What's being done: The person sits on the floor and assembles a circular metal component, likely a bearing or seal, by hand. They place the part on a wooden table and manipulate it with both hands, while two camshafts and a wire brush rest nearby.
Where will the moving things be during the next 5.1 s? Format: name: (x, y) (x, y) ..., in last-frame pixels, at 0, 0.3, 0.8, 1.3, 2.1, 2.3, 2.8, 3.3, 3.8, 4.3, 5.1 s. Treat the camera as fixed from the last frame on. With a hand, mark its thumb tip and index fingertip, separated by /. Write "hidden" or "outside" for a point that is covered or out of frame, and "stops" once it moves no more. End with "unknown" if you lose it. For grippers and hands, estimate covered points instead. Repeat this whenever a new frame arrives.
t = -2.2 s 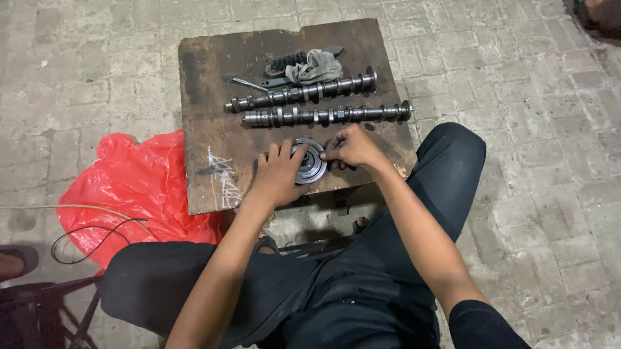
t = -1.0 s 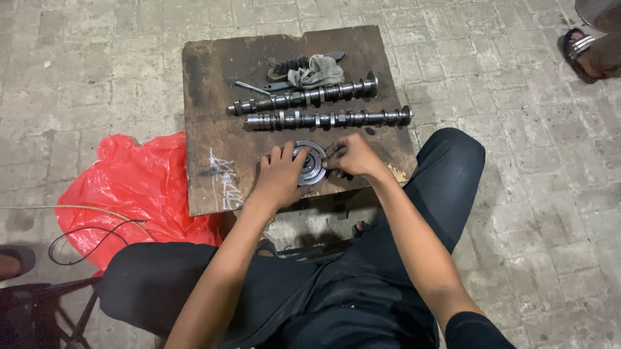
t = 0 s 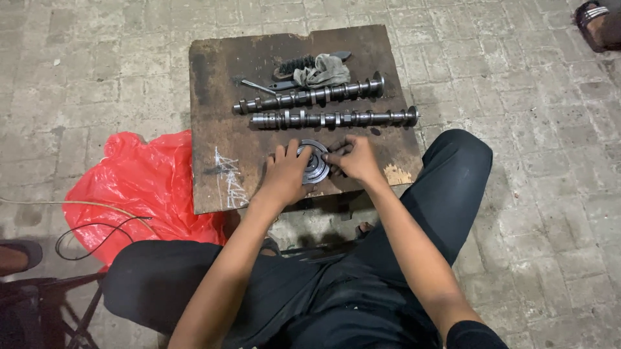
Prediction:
right hand: (324, 158)/(334, 152) (327, 162)/(334, 157) (329, 161)/(335, 161) (333, 164)/(333, 166) (331, 165)/(332, 165) (331, 164)/(334, 164) (327, 172)/(331, 167) (331, 162)/(332, 156) (331, 163)/(332, 160) (329, 174)/(332, 171) (329, 163)/(338, 171)

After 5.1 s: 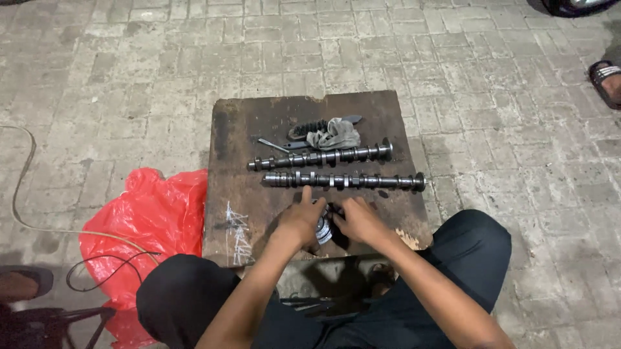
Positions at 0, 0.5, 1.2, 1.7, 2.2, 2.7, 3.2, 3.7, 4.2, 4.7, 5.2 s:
left hand: (308, 246)/(320, 202) (304, 240)/(320, 200) (314, 252)/(318, 202) (311, 248)/(319, 203) (307, 244)/(320, 201) (315, 252)/(320, 202) (317, 253)/(319, 202) (316, 255)/(318, 206) (318, 255)/(318, 203) (317, 256)/(320, 206) (389, 288)/(393, 286)
right hand: (332, 216)/(341, 224) (335, 213)/(336, 211) (337, 212)/(338, 212) (337, 213)/(338, 215) (337, 218)/(343, 219) (339, 208)/(340, 210) (337, 217)/(339, 211) (335, 217)/(343, 215) (335, 212)/(338, 215) (335, 215)/(337, 215) (335, 205)/(332, 199)

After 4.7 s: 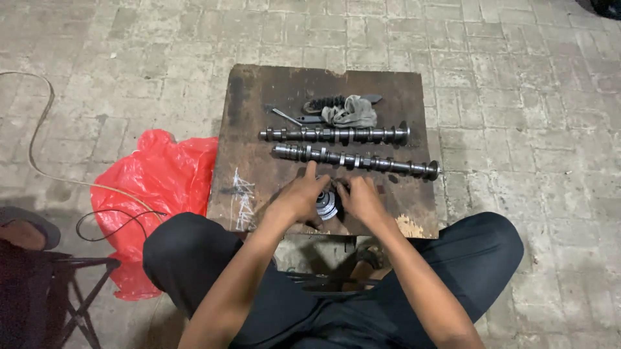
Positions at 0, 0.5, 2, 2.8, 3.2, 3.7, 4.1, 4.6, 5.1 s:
round metal cam gear: (319, 199) (321, 188) (332, 194) (325, 194) (322, 193) (319, 188) (322, 189) (324, 183) (327, 179)
left hand: (317, 225)/(326, 176) (386, 265)/(390, 264) (331, 205)/(318, 178) (326, 200)/(322, 186) (308, 215)/(302, 200) (236, 325)/(223, 337) unknown
right hand: (340, 186)/(341, 186) (341, 176)/(338, 170) (349, 177)/(355, 185) (347, 184)/(350, 180) (344, 188)/(347, 184) (345, 188)/(346, 185) (349, 189)/(351, 186) (352, 181)/(354, 177) (351, 181)/(354, 178)

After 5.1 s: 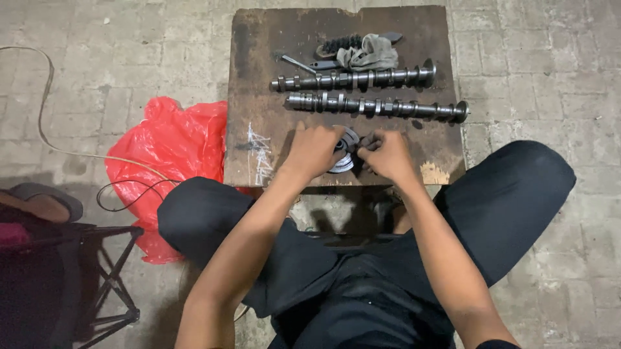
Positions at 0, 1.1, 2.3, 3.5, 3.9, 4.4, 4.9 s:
left hand: (337, 153)/(337, 136) (334, 155)/(341, 134) (336, 153)/(335, 145) (330, 157)/(333, 137) (331, 156)/(333, 137) (334, 159)/(331, 142) (341, 158)/(330, 151)
right hand: (362, 151)/(365, 147) (356, 155)/(364, 155) (351, 138)/(358, 133) (352, 142)/(355, 143) (357, 152)/(360, 152) (350, 151)/(359, 143) (351, 148)/(360, 147)

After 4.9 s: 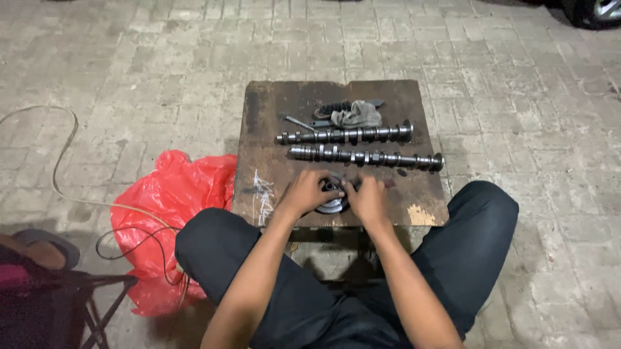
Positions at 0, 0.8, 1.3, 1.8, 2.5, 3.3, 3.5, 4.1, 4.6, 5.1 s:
left hand: (339, 194)/(329, 188) (333, 196)/(329, 185) (335, 195)/(329, 186) (337, 190)/(328, 186) (338, 191)/(329, 188) (334, 192)/(326, 190) (336, 195)/(326, 189) (333, 194)/(326, 184) (262, 284)/(259, 281) (287, 301)/(274, 319)
right hand: (347, 185)/(356, 184) (351, 190)/(356, 194) (346, 185)/(352, 182) (347, 182)/(350, 180) (346, 183)/(352, 180) (346, 188)/(345, 182) (347, 192)/(345, 186) stops

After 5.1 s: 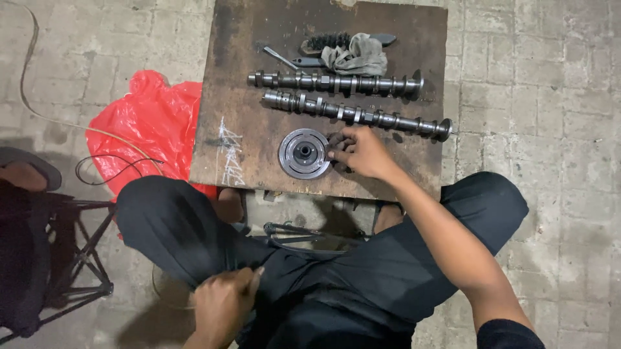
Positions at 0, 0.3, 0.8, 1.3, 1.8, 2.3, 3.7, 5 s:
round metal cam gear: (305, 154) (305, 161) stops
left hand: (254, 272)/(240, 287) (214, 221)/(201, 239) (316, 170)/(309, 144) (322, 172)/(310, 155) (322, 170)/(312, 157) (321, 171)/(312, 159) (323, 159)/(322, 160) (324, 165)/(321, 168)
right hand: (333, 157)/(332, 151) (337, 159)/(332, 148) (339, 156)/(339, 142) (337, 156)/(337, 142) (334, 167)/(330, 148) (332, 164)/(331, 144) (336, 154)/(340, 173) (334, 176)/(337, 174)

